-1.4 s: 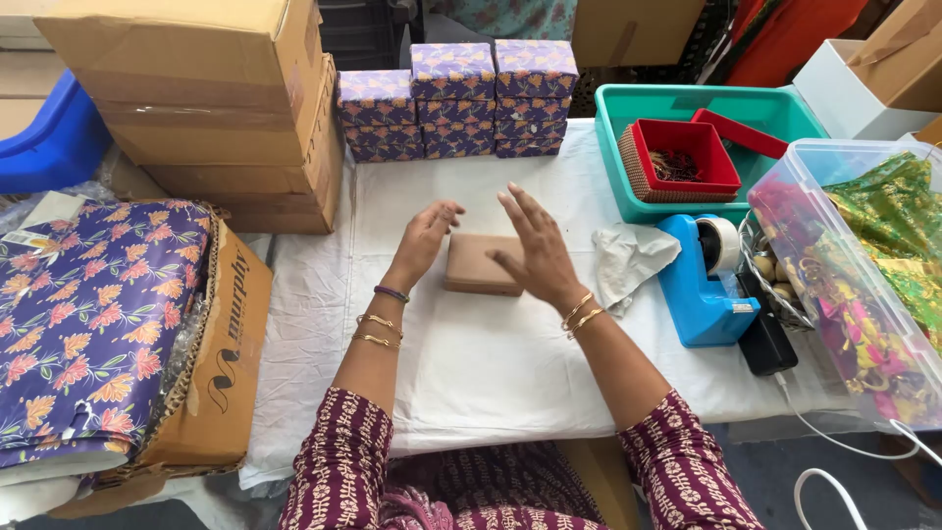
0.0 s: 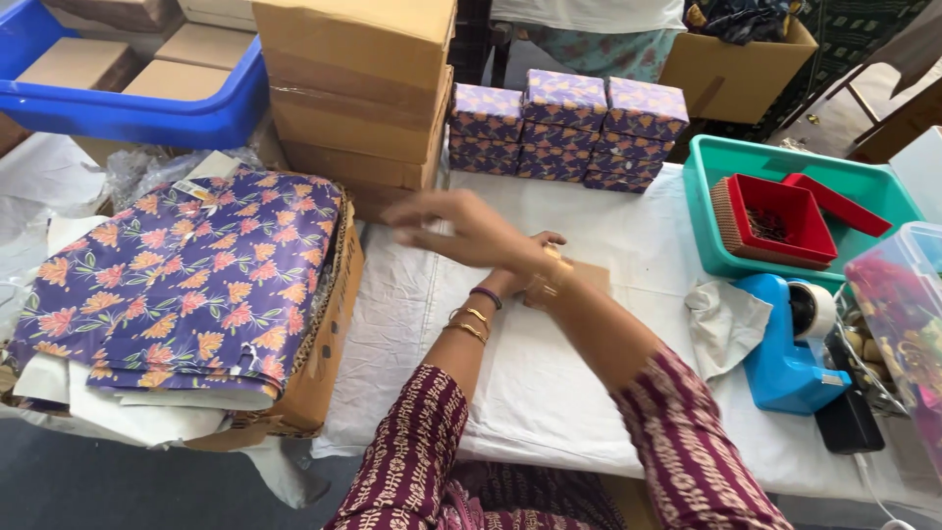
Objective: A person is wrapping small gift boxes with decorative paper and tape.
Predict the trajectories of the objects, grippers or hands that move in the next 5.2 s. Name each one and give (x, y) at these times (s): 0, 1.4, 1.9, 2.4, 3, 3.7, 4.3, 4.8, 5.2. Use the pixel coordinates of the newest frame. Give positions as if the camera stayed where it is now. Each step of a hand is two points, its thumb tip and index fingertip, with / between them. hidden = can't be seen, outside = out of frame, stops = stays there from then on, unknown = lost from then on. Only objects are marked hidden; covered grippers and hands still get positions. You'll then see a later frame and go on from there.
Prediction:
small brown cardboard box: (580, 283) (585, 284) (582, 287) (585, 286) (584, 285) (577, 287) (503, 234) (469, 204) (574, 354)
purple floral wrapping paper sheet: (199, 277) (230, 281) (251, 273) (256, 277) (268, 240) (580, 208) (571, 212) (572, 292) (564, 301)
purple floral wrapping paper sheet: hidden hidden hidden hidden hidden hidden (605, 225) (560, 232) (557, 234)
left hand: (563, 267)/(565, 244) (577, 266)/(572, 247) (573, 269)/(568, 249) (573, 264)/(570, 249) (573, 265)/(567, 247) (578, 312)/(568, 256) (489, 273)/(475, 210) (463, 242)/(452, 189) (556, 370)/(577, 334)
right hand: (401, 242)/(390, 217) (334, 156)/(335, 158) (347, 170)/(356, 159) (345, 177)/(332, 144) (353, 123)/(366, 132) (655, 202)/(665, 199) (637, 258)/(641, 237) (616, 280)/(612, 253) (589, 296)/(598, 260)

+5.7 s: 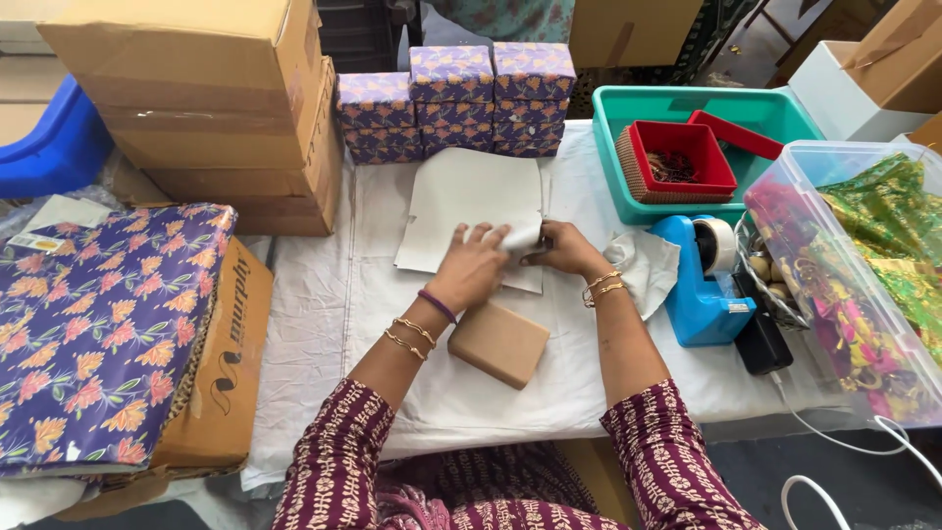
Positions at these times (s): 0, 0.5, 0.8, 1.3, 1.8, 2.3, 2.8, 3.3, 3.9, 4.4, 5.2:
small brown cardboard box: (499, 343) (499, 343) (499, 343) (499, 343) (499, 343) (499, 343) (499, 343) (499, 343) (499, 343) (491, 336) (494, 248)
purple floral wrapping paper sheet: (508, 274) (508, 248) (513, 248) (515, 266) (477, 265) (514, 256) (495, 234) (485, 223) (485, 222) (483, 221) (488, 208)
purple floral wrapping paper sheet: (471, 203) (471, 201) (477, 198) (478, 194) (456, 206) (443, 207) (439, 154) outside (39, 256) (43, 169) (43, 169)
left hand: (501, 276)/(507, 264) (485, 229)/(505, 186) (485, 237)/(513, 210) (485, 236)/(506, 203) (546, 197)/(553, 172) (513, 189)/(510, 184) (415, 139)/(407, 132) (23, 362)/(0, 285) (230, 262)/(210, 212) (456, 279)/(442, 230) (441, 279)/(447, 273)
right hand: (529, 261)/(522, 236) (519, 230)/(550, 202) (541, 222)/(562, 196) (538, 215)/(560, 198) (539, 201)/(562, 167) (538, 219)/(554, 187) (540, 220)/(547, 201) (536, 223)/(544, 198) (491, 287)/(491, 232) (489, 364)/(457, 275) (512, 284)/(501, 218)

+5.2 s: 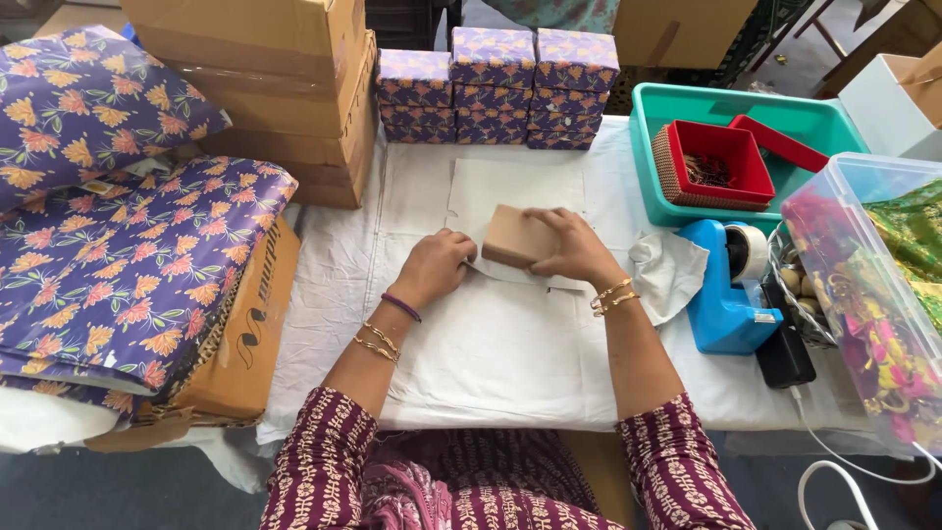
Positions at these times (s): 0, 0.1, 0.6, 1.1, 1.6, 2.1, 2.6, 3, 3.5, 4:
purple floral wrapping paper sheet: (515, 199) (515, 191) (515, 212) (509, 249) (517, 264) (521, 288) (522, 283) (516, 277) stops
left hand: (463, 265)/(468, 259) (463, 263)/(472, 262) (458, 271)/(465, 267) (473, 245)/(467, 245) (487, 260)/(484, 256) (492, 279)/(493, 273) (486, 270)/(487, 264) (493, 266)/(482, 259) (495, 277)/(493, 185) (497, 273)/(495, 256)
right hand: (532, 276)/(528, 210) (525, 263)/(525, 207) (535, 267)/(534, 213) (535, 272)/(531, 246) (533, 264)/(539, 257) (524, 273)/(517, 230) (527, 276)/(521, 242) (537, 259)/(536, 231) (550, 235)/(551, 225) (546, 288)/(541, 238)

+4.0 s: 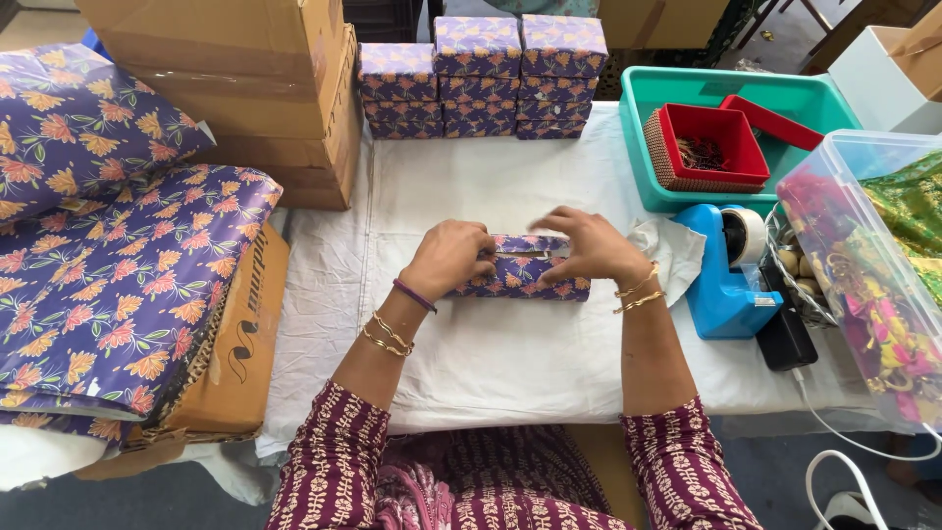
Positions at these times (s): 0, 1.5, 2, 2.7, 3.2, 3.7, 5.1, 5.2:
left hand: (491, 272)/(489, 255) (484, 254)/(488, 232) (500, 269)/(488, 244) (490, 252)/(493, 221) (489, 236)/(494, 234) (501, 255)/(491, 248) (508, 291)/(490, 258) (507, 290)/(492, 255)
right hand: (542, 285)/(534, 234) (514, 255)/(526, 249) (514, 253)/(522, 245) (517, 255)/(515, 235) (516, 255)/(516, 214) (514, 257)/(521, 238) (781, 285)/(795, 271) (784, 285)/(801, 285)

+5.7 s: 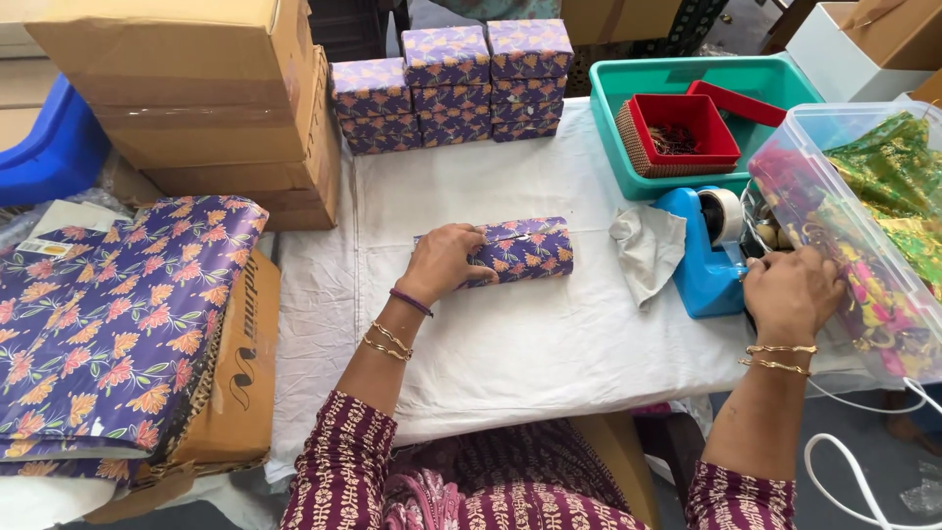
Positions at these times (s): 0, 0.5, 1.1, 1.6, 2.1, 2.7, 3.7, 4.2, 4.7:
strip of clear tape: hidden (743, 251) (747, 272) hidden hidden hidden hidden hidden hidden
left hand: (497, 284)/(478, 252) (495, 285)/(472, 255) (492, 282)/(480, 243) (486, 257)/(478, 242) (486, 256)/(480, 224) (489, 257)/(481, 222) stops
right hand: (750, 262)/(766, 264) (745, 256)/(753, 264) (770, 284)/(817, 276) (751, 301)/(760, 306) (585, 279)/(581, 261) (502, 239)/(498, 234) (501, 241)/(499, 220) (539, 201)/(541, 172) (525, 232)/(519, 231)

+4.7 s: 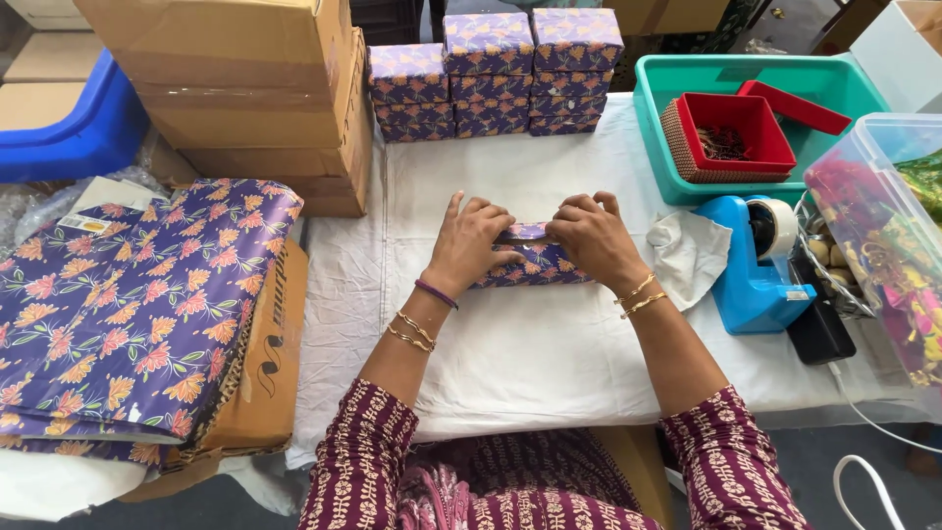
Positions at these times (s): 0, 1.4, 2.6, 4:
purple floral wrapping paper sheet: (527, 258) (532, 242) (540, 240) (541, 239)
left hand: (522, 263)/(512, 222) (499, 233)/(506, 233) (534, 267)/(525, 229) (534, 268)/(525, 229)
right hand: (558, 234)/(551, 233) (556, 271)/(548, 231) (801, 285)/(811, 294) (820, 302)/(878, 290)

